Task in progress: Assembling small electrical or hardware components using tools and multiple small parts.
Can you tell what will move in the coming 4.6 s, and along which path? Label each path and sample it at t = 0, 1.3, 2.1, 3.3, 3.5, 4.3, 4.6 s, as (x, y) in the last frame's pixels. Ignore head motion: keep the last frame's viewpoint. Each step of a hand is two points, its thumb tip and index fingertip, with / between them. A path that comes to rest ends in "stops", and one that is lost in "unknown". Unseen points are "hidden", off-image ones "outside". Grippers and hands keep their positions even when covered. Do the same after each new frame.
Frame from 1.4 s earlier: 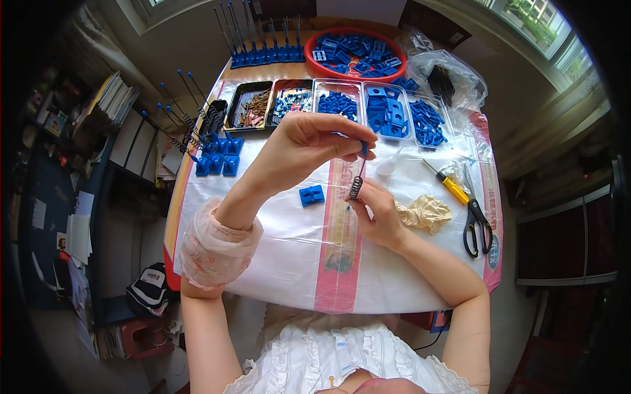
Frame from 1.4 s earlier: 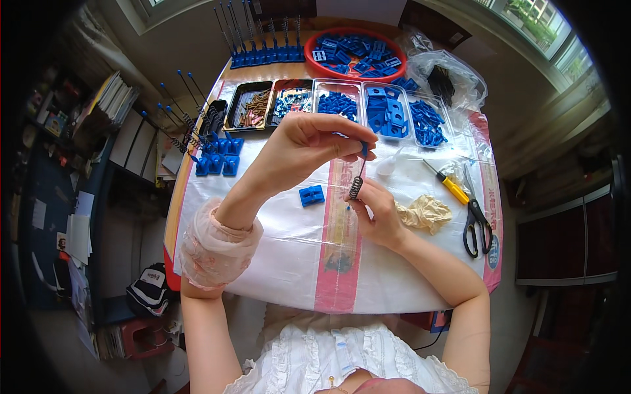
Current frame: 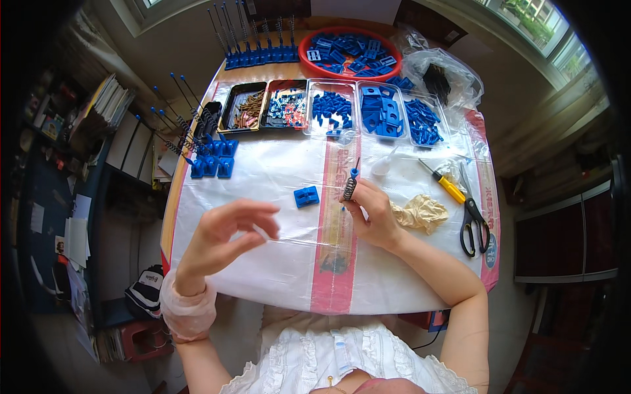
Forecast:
crumpled beige cloth: (421, 214) (421, 214) (421, 214) (421, 214) (421, 214) (409, 206) (402, 216)
left hand: (262, 242)/(274, 214) (262, 346)/(260, 343) (263, 363)/(259, 363) (264, 361)/(263, 366) (260, 360)/(257, 367) (427, 223)/(432, 209) (430, 227)/(433, 228)

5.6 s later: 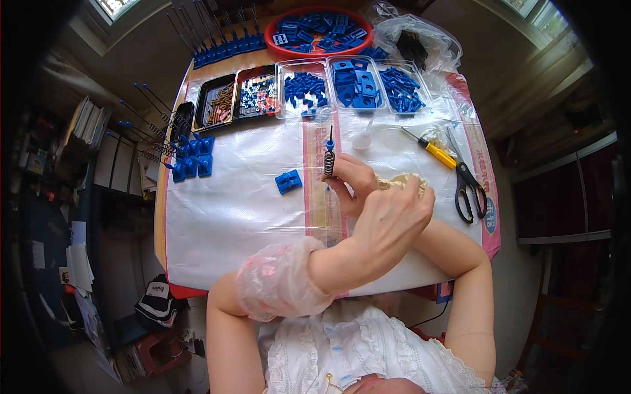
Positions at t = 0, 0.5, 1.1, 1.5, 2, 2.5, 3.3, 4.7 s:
black coiled antenna rod with blue fittings: (329, 163) (333, 163) (341, 164) (339, 165) (337, 166) (339, 165) stops
left hand: (409, 215)/(417, 199) (264, 349)/(265, 353) (269, 330)/(269, 332) (261, 324)/(260, 325) (254, 321)/(251, 323) (248, 300)/(233, 296) (235, 282)/(215, 278) (296, 318)/(316, 307)

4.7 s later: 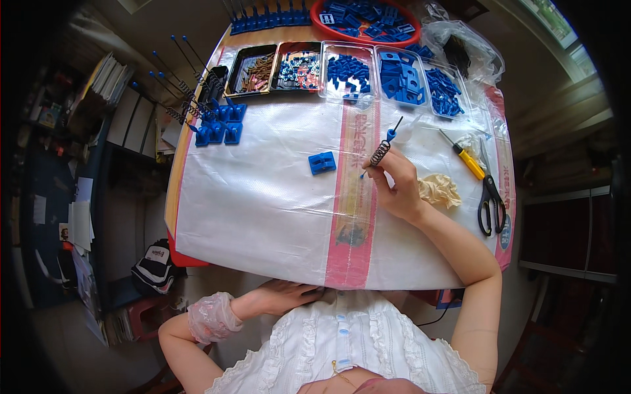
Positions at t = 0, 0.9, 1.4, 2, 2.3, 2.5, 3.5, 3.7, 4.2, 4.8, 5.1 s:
black coiled antenna rod with blue fittings: (381, 152) (380, 154) (388, 150) (389, 152) (387, 154) (396, 155) (404, 163) stops
left hand: (301, 302)/(323, 294) (285, 263)/(274, 254) (231, 253)/(202, 245) (207, 277)/(203, 273) (201, 256)/(195, 245) (200, 245)/(194, 243) (207, 255)/(199, 253) (207, 256)/(198, 252) (206, 264)/(197, 256) (211, 277)/(202, 266) (215, 276)/(209, 268)

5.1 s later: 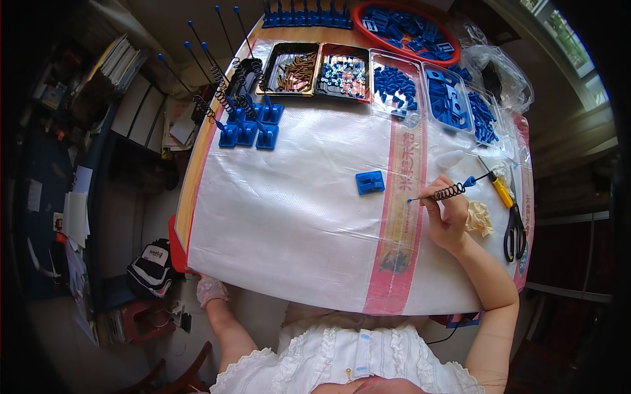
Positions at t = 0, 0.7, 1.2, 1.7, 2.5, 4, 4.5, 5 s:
black coiled antenna rod with blue fittings: (449, 191) (441, 193) (442, 194) (442, 190) (439, 191) (423, 184) stops
left hand: (219, 286)/(213, 277) (213, 284)/(207, 277) (221, 282)/(212, 276) (231, 279)/(220, 276) (236, 280)/(223, 278) (404, 198)/(408, 193) (399, 223)/(395, 217) (378, 187)/(369, 158)

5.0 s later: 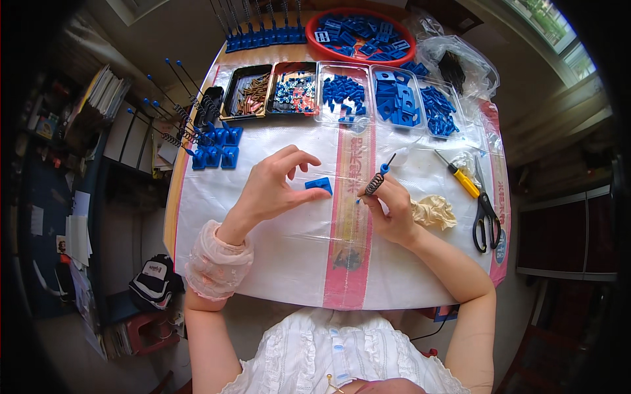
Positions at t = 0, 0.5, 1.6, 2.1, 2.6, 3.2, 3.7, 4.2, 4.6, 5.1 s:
left hand: (325, 193)/(316, 167) (319, 198)/(324, 178) (286, 143)/(301, 132) (305, 161)/(312, 140) (308, 164)/(314, 140) (305, 160)/(309, 138) (305, 161)/(310, 136) (306, 162)/(310, 137) (304, 158)/(304, 131) (294, 147)/(306, 133)

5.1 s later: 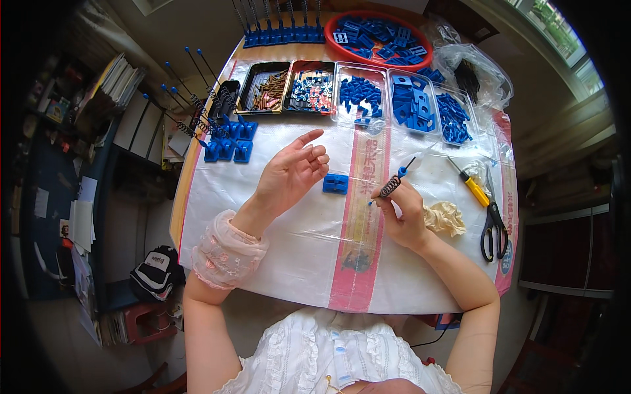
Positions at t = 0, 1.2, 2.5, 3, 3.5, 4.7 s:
black coiled antenna rod with blue fittings: (390, 185) (389, 186) (433, 193) (423, 188) (422, 185) (397, 210)
left hand: (309, 144)/(321, 132) (303, 143)/(325, 132) (366, 211)/(371, 198) (365, 215)/(366, 208) (365, 216)/(364, 212) (358, 203)/(357, 200)
right hand: (380, 197)/(376, 195) (379, 199)/(375, 194) (393, 195)/(394, 194) (386, 201)/(386, 200) (388, 199)/(385, 198) (423, 230)/(420, 230)

